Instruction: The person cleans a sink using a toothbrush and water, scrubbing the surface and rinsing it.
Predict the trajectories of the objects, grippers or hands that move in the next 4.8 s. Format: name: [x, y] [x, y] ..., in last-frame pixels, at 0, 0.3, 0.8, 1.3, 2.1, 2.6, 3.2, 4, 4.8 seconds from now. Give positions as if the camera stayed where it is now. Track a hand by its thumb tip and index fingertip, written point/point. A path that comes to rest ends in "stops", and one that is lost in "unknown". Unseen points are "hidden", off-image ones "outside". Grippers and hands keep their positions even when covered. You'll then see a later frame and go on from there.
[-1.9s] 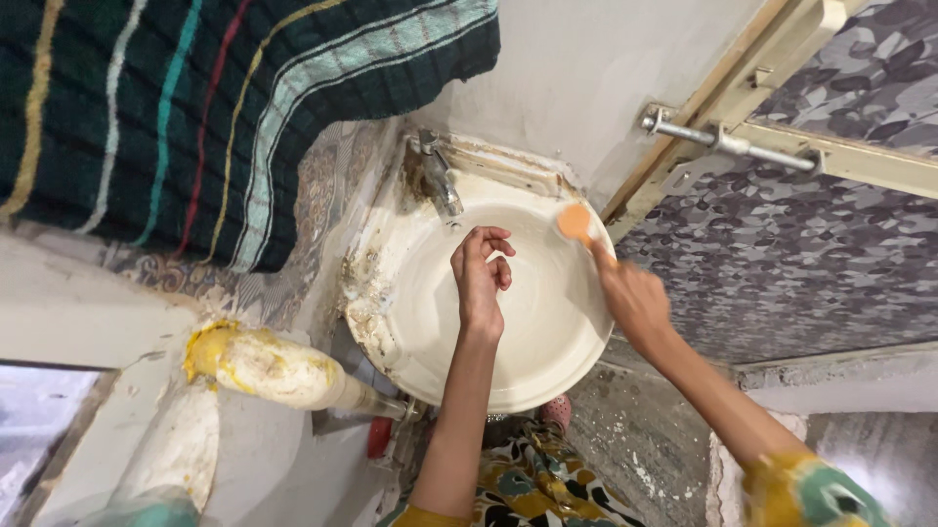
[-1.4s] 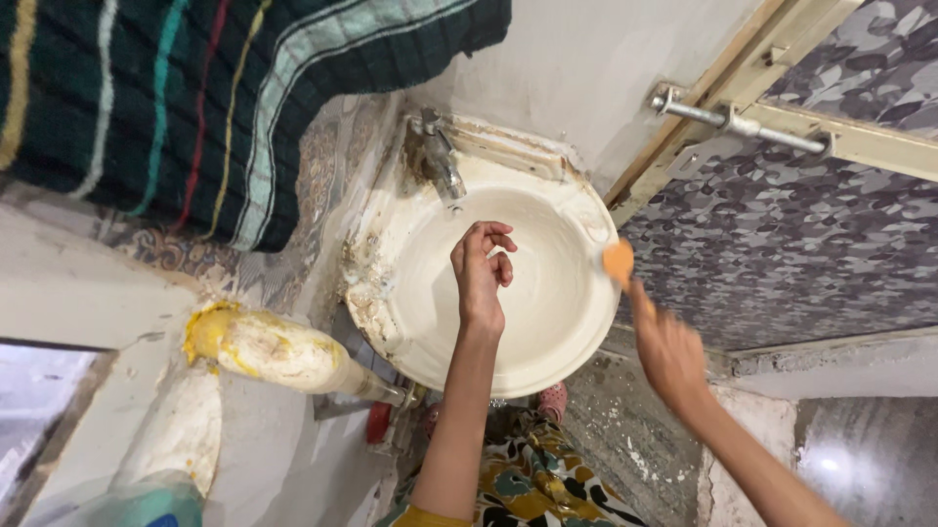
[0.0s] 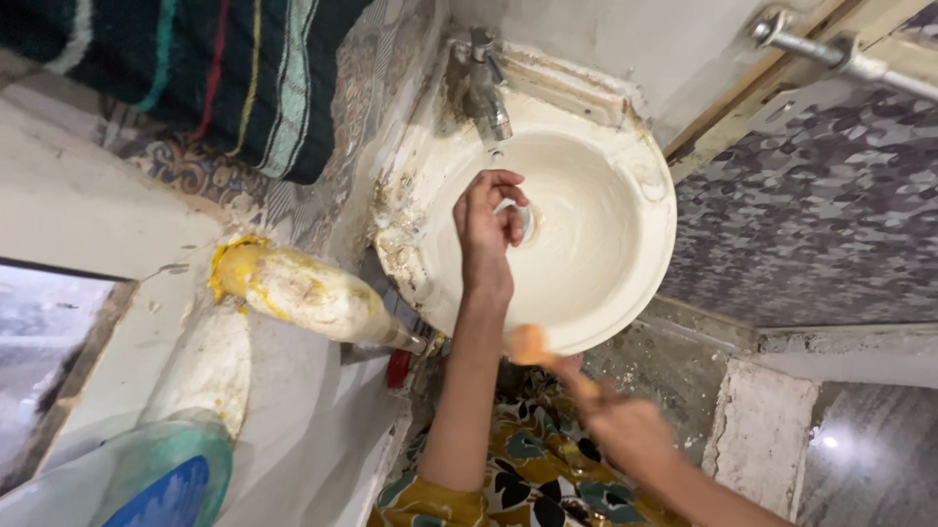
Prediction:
orange round-headed scrub brush: [536, 350] [605, 315] [516, 293] [493, 241] [483, 251] [482, 245] [500, 260] [517, 255] [584, 263]
left hand: [485, 175]/[518, 185] [455, 176]/[492, 187] [428, 171]/[469, 180] [408, 176]/[445, 177] [417, 175]/[468, 182] [426, 170]/[477, 179] [429, 162]/[476, 172] [430, 164]/[477, 177] [425, 167]/[474, 180]
right hand: [617, 405]/[558, 360] [681, 355]/[622, 327] [563, 321]/[539, 293] [508, 250]/[496, 237] [520, 259]/[499, 247] [518, 254]/[497, 242] [545, 257]/[522, 253] [539, 248]/[559, 250] [614, 265]/[638, 266]

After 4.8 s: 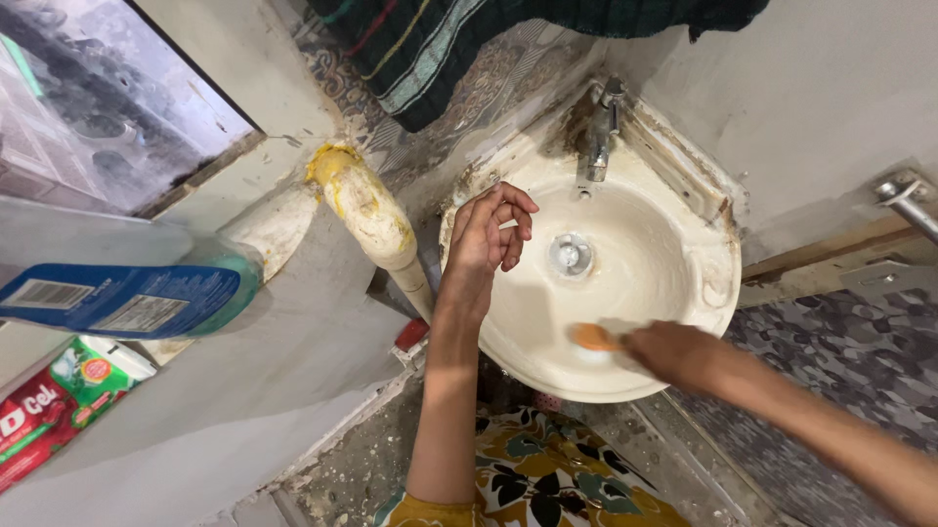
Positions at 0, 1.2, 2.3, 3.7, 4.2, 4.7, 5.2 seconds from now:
orange round-headed scrub brush: [598, 340] [589, 273] [536, 269] [580, 265] [539, 295] [529, 323] [584, 330]
left hand: [495, 184]/[528, 214] [477, 181]/[511, 208] [487, 179]/[520, 209] [503, 168]/[533, 198] [498, 163]/[531, 192] [504, 166]/[537, 197] [496, 172]/[530, 202]
right hand: [623, 356]/[645, 370] [626, 313]/[612, 287] [563, 302]/[558, 282] [597, 286]/[586, 282] [567, 321]/[571, 330] [568, 356]/[554, 332] [625, 349]/[602, 331]

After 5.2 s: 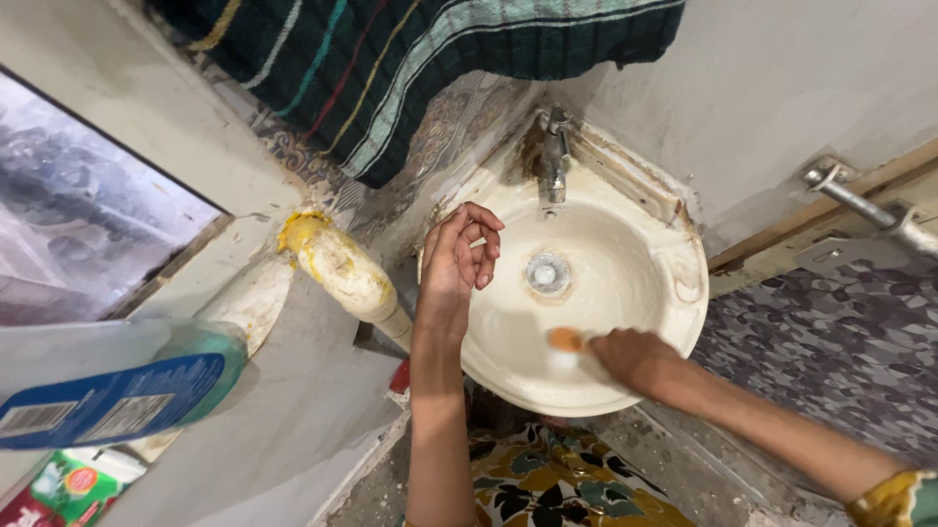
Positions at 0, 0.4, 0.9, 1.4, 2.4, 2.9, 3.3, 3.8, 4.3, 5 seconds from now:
orange round-headed scrub brush: [570, 341] [588, 339] [589, 299] [534, 300] [548, 328] [512, 294] [510, 284] [509, 298] [519, 330] [564, 308]
left hand: [457, 207]/[494, 230] [453, 211]/[489, 231] [470, 209]/[503, 232] [468, 208]/[502, 236] [480, 216]/[512, 246] [481, 214]/[512, 243] [479, 213]/[511, 240] [489, 208]/[519, 239] [487, 208]/[524, 240] [497, 200]/[533, 233]
right hand: [612, 354]/[588, 340] [632, 360]/[606, 355] [611, 333]/[607, 309] [556, 319]/[555, 331] [565, 344]/[565, 354] [529, 304]/[527, 309] [507, 284]/[508, 284] [513, 320]/[516, 301] [547, 359]/[538, 347] [602, 334]/[592, 322]

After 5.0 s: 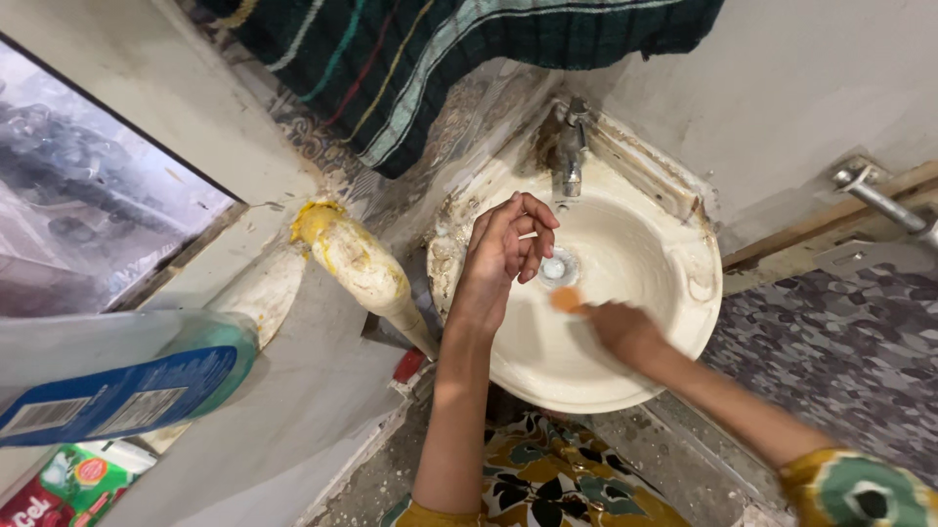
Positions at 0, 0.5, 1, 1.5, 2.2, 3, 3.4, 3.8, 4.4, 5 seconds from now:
orange round-headed scrub brush: [570, 303] [557, 350] [611, 359] [616, 363] [677, 265] [661, 211] [625, 180] [611, 162] [627, 193] [705, 255]
left hand: [511, 192]/[547, 227] [511, 189]/[548, 227] [494, 197]/[531, 232] [473, 204]/[508, 236] [532, 193]/[565, 228] [520, 182]/[552, 215] [508, 183]/[542, 218] [504, 188]/[539, 222] [509, 187]/[542, 218] [535, 190]/[567, 223]
right hand: [608, 330]/[598, 318] [616, 391]/[587, 355] [658, 388]/[632, 371] [677, 397]/[636, 364] [710, 330]/[704, 278] [694, 261]/[680, 220] [665, 228]/[650, 184] [650, 210]/[637, 180] [672, 239]/[654, 199] [757, 310]/[719, 260]

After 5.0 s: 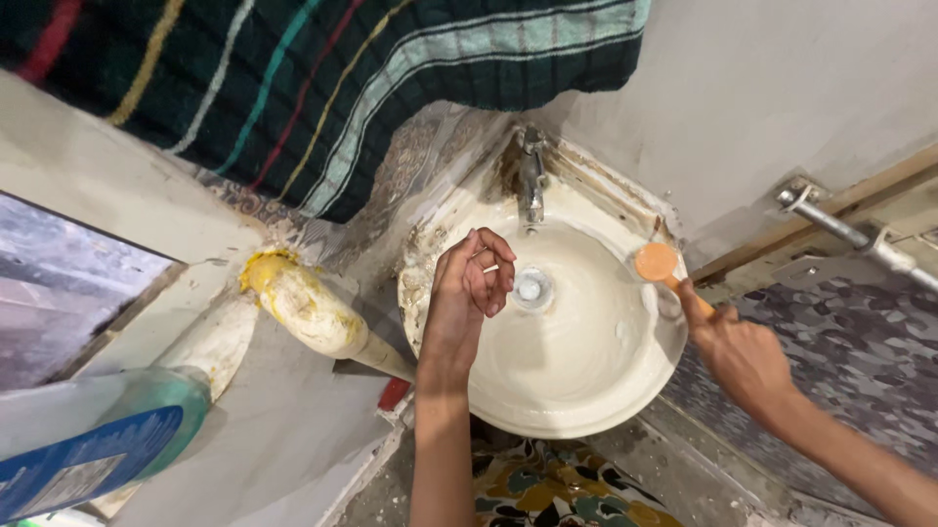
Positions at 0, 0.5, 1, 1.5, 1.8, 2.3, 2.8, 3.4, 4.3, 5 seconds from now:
orange round-headed scrub brush: [664, 271] [606, 229] [519, 214] [483, 289] [472, 232] [453, 328] [452, 330] [450, 336] [476, 362] [516, 351]
left hand: [471, 232]/[505, 261] [447, 226]/[483, 254] [429, 232]/[461, 258] [420, 219]/[454, 244] [415, 221]/[452, 246] [406, 228]/[446, 253] [392, 247]/[431, 270] [404, 269]/[447, 288] [408, 287]/[459, 319] [437, 262]/[480, 287]
right hand: [717, 322]/[677, 275] [647, 284]/[621, 239] [551, 269]/[537, 229] [503, 296]/[484, 263] [502, 277]/[492, 243] [508, 368]/[472, 328] [516, 375]/[472, 328] [471, 351]/[457, 333] [550, 398]/[511, 367] [544, 362]/[539, 357]

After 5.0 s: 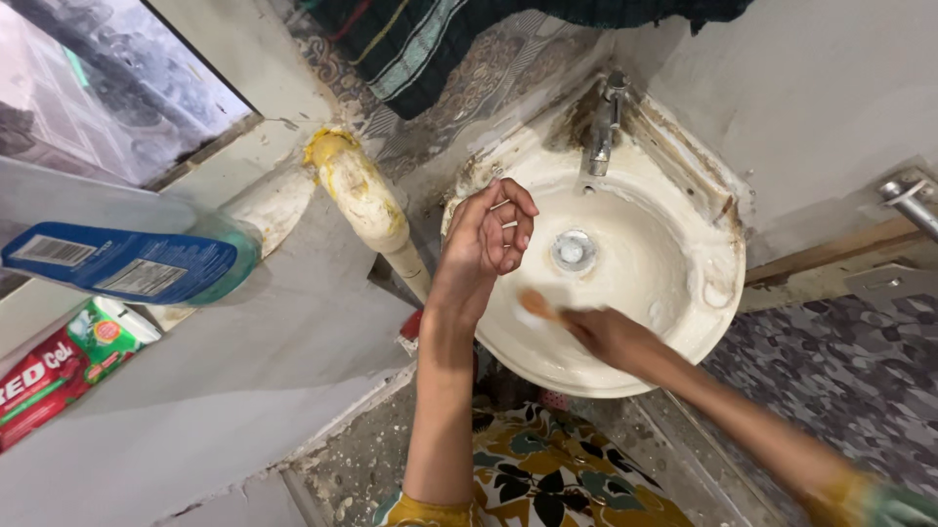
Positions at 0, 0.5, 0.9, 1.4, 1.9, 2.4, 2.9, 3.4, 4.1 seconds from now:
orange round-headed scrub brush: [539, 306] [527, 284] [577, 325] [560, 311] [543, 265] [541, 239] [553, 259] [565, 279] [622, 261]
left hand: [490, 180]/[527, 214] [495, 176]/[527, 213] [494, 173]/[526, 216] [489, 168]/[521, 208] [478, 172]/[514, 207] [491, 176]/[525, 213] [485, 173]/[517, 213] [458, 172]/[493, 209] [459, 167]/[494, 207]
right hand: [565, 323]/[561, 319] [551, 296]/[564, 306] [601, 338]/[612, 346] [588, 332]/[588, 329] [571, 294]/[563, 278] [563, 275]/[553, 249] [571, 284]/[572, 284] [609, 312]/[597, 290] [668, 308]/[641, 266]

